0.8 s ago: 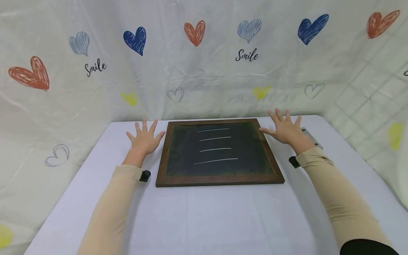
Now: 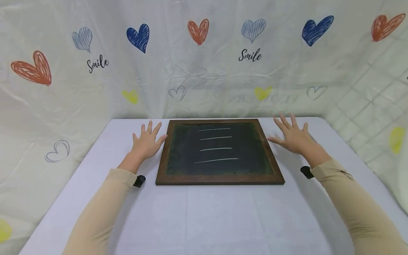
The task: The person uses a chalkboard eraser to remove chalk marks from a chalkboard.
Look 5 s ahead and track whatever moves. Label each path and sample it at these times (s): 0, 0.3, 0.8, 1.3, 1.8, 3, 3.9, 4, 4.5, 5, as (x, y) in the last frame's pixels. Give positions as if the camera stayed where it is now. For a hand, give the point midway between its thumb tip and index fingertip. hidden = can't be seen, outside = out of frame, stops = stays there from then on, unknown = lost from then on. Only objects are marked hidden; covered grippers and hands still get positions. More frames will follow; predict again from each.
gray chalkboard eraser: (307, 141) (307, 141) (307, 141) (307, 141) (302, 141) (294, 132) (252, 147) (251, 149) (251, 151) (242, 152)
left hand: (168, 129) (173, 133) (178, 138) (177, 141) unknown
right hand: (277, 128) (280, 132) (292, 133) (302, 133) (306, 136) (295, 127) (255, 147) (253, 150) (251, 155) (242, 157)

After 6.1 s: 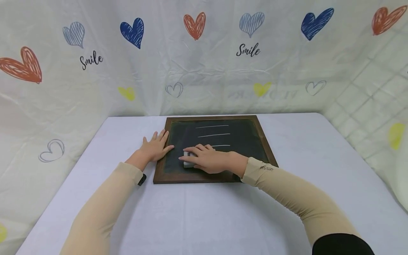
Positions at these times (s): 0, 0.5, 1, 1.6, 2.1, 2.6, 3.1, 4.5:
gray chalkboard eraser: (195, 159) (227, 154) (239, 152) (192, 158) (232, 154) (223, 154) (201, 157) (236, 142)
right hand: (193, 163) (225, 158) (236, 157) (189, 163) (230, 159) (221, 158) (198, 162) (235, 147)

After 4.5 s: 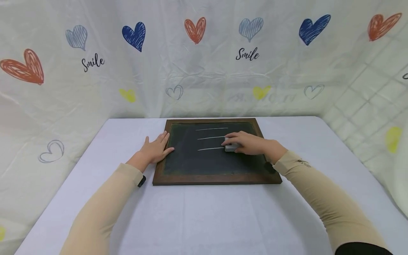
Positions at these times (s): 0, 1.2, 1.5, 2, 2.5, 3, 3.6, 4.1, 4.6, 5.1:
gray chalkboard eraser: (235, 145) (237, 143) (218, 145) (201, 148) (230, 146) (188, 150) (224, 147) (223, 146) (198, 150) (228, 145)
right hand: (234, 149) (235, 147) (217, 149) (201, 152) (229, 149) (188, 154) (223, 151) (222, 150) (197, 155) (226, 148)

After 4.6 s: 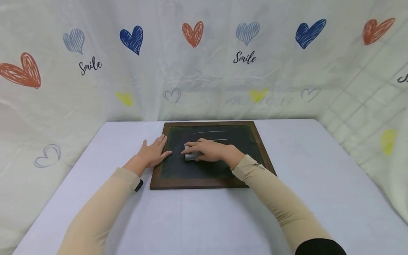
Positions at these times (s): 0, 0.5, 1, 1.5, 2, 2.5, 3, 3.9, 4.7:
gray chalkboard eraser: (196, 152) (225, 147) (239, 140) (236, 138) (210, 138) (204, 139) (232, 136) (199, 138) (233, 135)
right hand: (195, 158) (224, 150) (239, 143) (236, 140) (210, 140) (205, 141) (232, 138) (199, 139) (232, 135)

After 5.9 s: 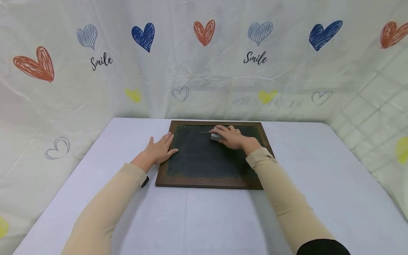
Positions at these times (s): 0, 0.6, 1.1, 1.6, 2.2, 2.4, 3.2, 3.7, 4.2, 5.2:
gray chalkboard eraser: (221, 136) (231, 136) (203, 140) (215, 138) (243, 133) (244, 132) (207, 131) (205, 131) (238, 129) (198, 133)
right hand: (220, 136) (229, 135) (201, 141) (214, 138) (244, 132) (244, 130) (208, 131) (205, 131) (238, 129) (198, 134)

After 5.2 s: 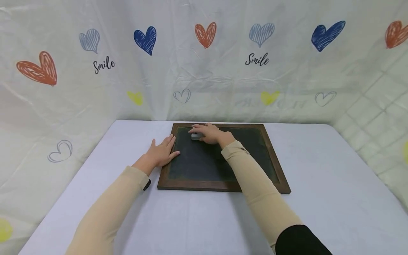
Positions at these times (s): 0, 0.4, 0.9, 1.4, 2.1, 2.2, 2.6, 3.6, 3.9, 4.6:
gray chalkboard eraser: (200, 135) (218, 133) (237, 131) (206, 140) (211, 139) (215, 135) (207, 136) (208, 136) (202, 135) (201, 168)
right hand: (200, 136) (219, 135) (237, 131) (205, 142) (210, 138) (214, 133) (206, 135) (206, 136) (202, 134) (201, 170)

